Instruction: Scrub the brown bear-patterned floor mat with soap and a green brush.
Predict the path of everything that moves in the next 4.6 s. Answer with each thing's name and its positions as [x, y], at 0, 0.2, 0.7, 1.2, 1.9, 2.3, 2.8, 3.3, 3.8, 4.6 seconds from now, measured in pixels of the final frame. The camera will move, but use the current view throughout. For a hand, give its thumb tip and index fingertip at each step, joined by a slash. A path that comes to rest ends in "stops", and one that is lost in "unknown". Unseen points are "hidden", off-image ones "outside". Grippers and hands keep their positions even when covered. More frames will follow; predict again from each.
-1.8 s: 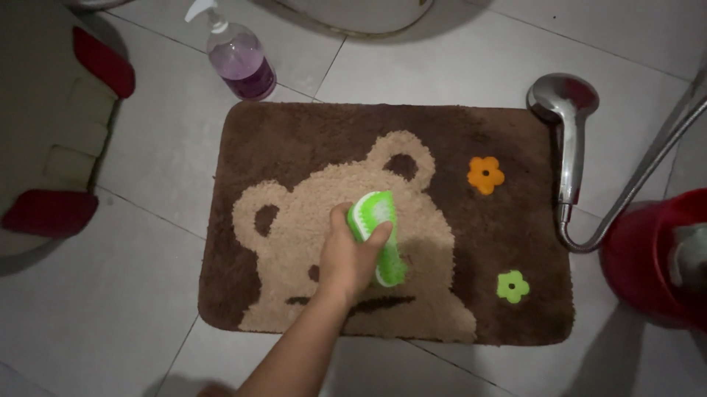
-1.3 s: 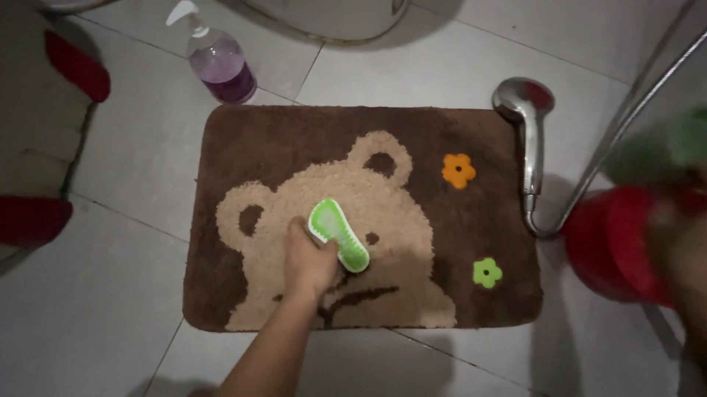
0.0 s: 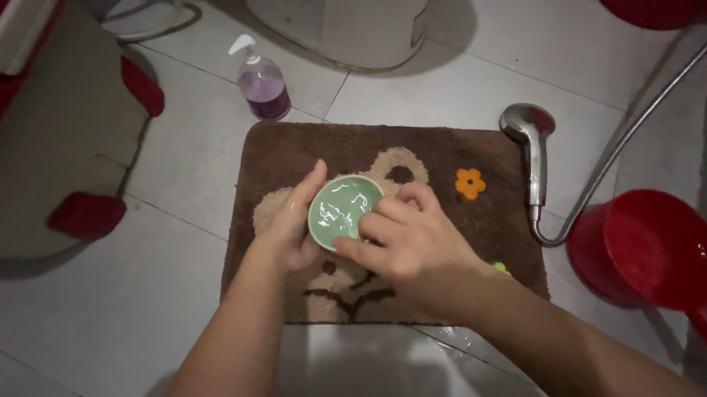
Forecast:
pale green plastic mug: [346, 213] [351, 210] [359, 202] [376, 203] [399, 139] [416, 149] [415, 153] [469, 127] [511, 134] [385, 169]
left hand: [318, 164]/[360, 182] [344, 203]/[363, 202] [343, 195]/[362, 188] [359, 189]/[372, 195] [282, 186]/[283, 179] [286, 185]/[282, 178] [297, 158]/[296, 169] [276, 159]/[299, 166] [310, 174]/[312, 172] [325, 182]/[327, 185]
right hand: [376, 260]/[336, 244] [376, 260]/[344, 240] [388, 219]/[417, 184] [399, 202]/[403, 188] [408, 141]/[445, 125] [427, 149]/[456, 138] [426, 154]/[456, 140] [489, 127]/[523, 114] [530, 132]/[555, 124] [393, 172]/[421, 138]

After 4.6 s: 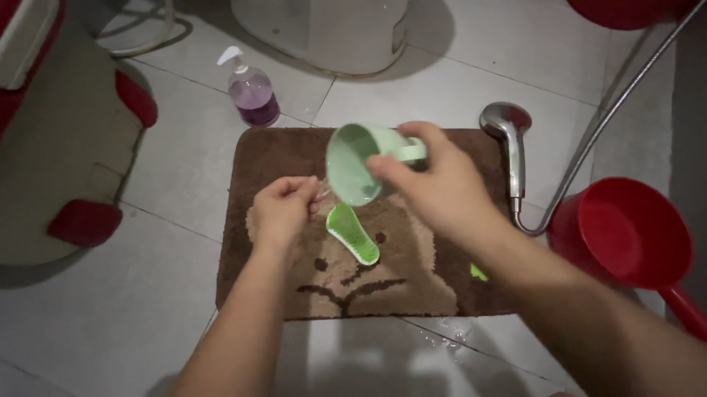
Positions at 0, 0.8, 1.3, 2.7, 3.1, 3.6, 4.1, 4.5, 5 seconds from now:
pale green plastic mug: [367, 163] [345, 124] [391, 196] [340, 115] [405, 160] [428, 155] [543, 187] [610, 213] [623, 229]
left hand: [314, 181]/[317, 184] [274, 219]/[280, 201] [354, 223]/[353, 237] [274, 207]/[286, 215] [305, 207]/[307, 220] [371, 200]/[376, 200] [310, 211]/[311, 212] [341, 234]/[333, 222] [360, 268]/[373, 250]
right hand: [372, 164]/[400, 134] [339, 130]/[383, 99] [398, 203]/[420, 165] [323, 145]/[380, 88] [394, 176]/[444, 133] [414, 206]/[459, 133] [571, 184]/[581, 187] [628, 214]/[661, 227] [637, 236]/[679, 247]

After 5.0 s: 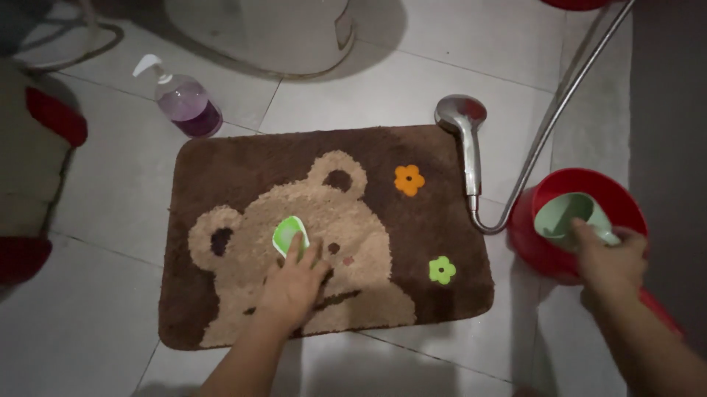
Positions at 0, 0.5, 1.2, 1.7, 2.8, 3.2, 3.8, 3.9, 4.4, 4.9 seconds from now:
green scrub brush: [294, 240] [244, 235] [247, 249] stops
pale green plastic mug: [570, 222] [578, 232] [490, 190] [409, 190] [481, 175] [404, 174] [358, 171] [355, 167] [378, 163] [388, 215]
left hand: [309, 285]/[323, 264] [276, 279]/[275, 243] [336, 244]/[332, 231] [346, 226]/[343, 228] [327, 236]/[323, 240] [332, 235]/[332, 220] [322, 242]/[330, 235] [321, 232]/[323, 229] [279, 211]/[276, 202] [154, 134]/[147, 130]
right hand: [582, 228]/[624, 236] [562, 246]/[619, 236] [517, 196]/[543, 192] [412, 207]/[454, 167] [484, 200]/[542, 164] [399, 205]/[448, 143] [349, 207]/[400, 143] [341, 202]/[392, 139] [359, 229]/[384, 154] [388, 211]/[404, 204]

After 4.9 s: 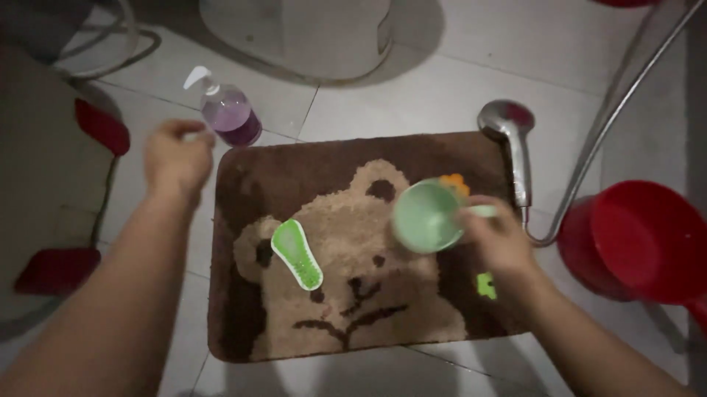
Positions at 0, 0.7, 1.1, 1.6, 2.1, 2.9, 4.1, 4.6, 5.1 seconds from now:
green scrub brush: [296, 255] [296, 255] [296, 255] [296, 255] [296, 255] [296, 255] [293, 248] [341, 251] [300, 259]
pale green plastic mug: [428, 216] [655, 223] [659, 246] [659, 246] [659, 246] [659, 246] [659, 246] [659, 246] hidden
pump bottle of purple soap: [230, 114] [240, 113] [224, 120] [230, 141] [215, 234] [241, 271] stops
left hand: [212, 137]/[203, 132] [227, 105]/[214, 69] [209, 96]/[197, 93] [185, 98]/[189, 113] [177, 206]/[182, 215] [212, 247]/[196, 255] [322, 285]/[307, 256] [363, 286]/[344, 260] [250, 290]/[233, 260]
right hand: [450, 216]/[460, 208] [600, 207]/[630, 189] [564, 222]/[590, 183] [460, 245]/[467, 210] [444, 289]/[436, 270] [450, 289]/[442, 268] [465, 285]/[458, 268] [384, 269]/[378, 252] [319, 282]/[323, 249]

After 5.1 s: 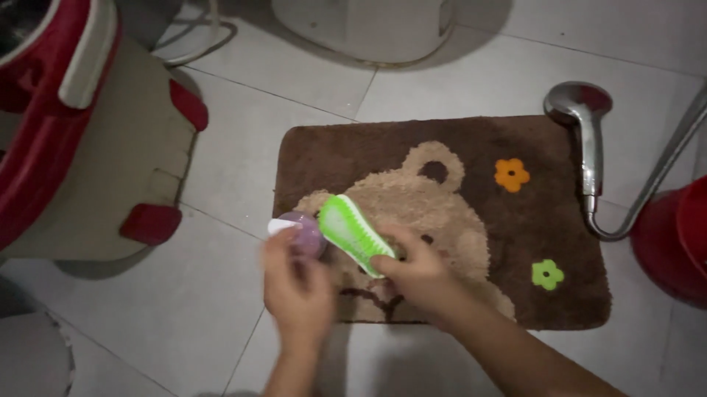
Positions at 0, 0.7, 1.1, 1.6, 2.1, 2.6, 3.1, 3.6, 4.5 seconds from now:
green scrub brush: [355, 235] [321, 237] [321, 242] [320, 245] [335, 222] [328, 232] [329, 235] [334, 235] [315, 242]
pump bottle of purple soap: [299, 235] [291, 234] [292, 236] [289, 231] [284, 229] [312, 240] [305, 238] [288, 237] [282, 239]
left hand: [307, 259]/[295, 230] [286, 244]/[269, 204] [291, 253]/[270, 207] [291, 253]/[269, 205] [320, 257]/[299, 201] [314, 266]/[296, 214] [303, 269]/[287, 211] [326, 275]/[307, 226] [254, 196]/[269, 212]
right hand: [371, 259]/[376, 229] [337, 265]/[339, 238] [337, 270]/[339, 240] [335, 274]/[338, 243] [341, 262]/[349, 229] [330, 272]/[342, 243] [331, 271]/[346, 242] [337, 271]/[344, 239] [327, 280]/[338, 236]

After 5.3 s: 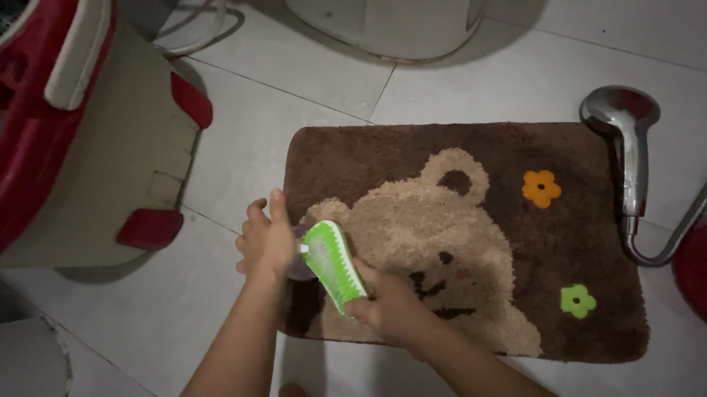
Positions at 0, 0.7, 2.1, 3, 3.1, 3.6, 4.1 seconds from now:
green scrub brush: [334, 267] [334, 272] [339, 267] [341, 257] [340, 256] [352, 254] [377, 259]
pump bottle of purple soap: [299, 255] [301, 255] [308, 259] [319, 265] [318, 262] [313, 251] [268, 251]
left hand: [275, 194]/[261, 203] [280, 195]/[261, 201] [294, 197]/[255, 198] [305, 204]/[261, 202] [307, 206]/[260, 204] [304, 225]/[289, 234] [220, 225]/[224, 227]
right hand: [347, 309]/[357, 259] [347, 315]/[350, 263] [349, 308]/[350, 255] [344, 305]/[353, 255] [339, 304]/[348, 253] [351, 297]/[366, 247] [378, 305]/[402, 254]

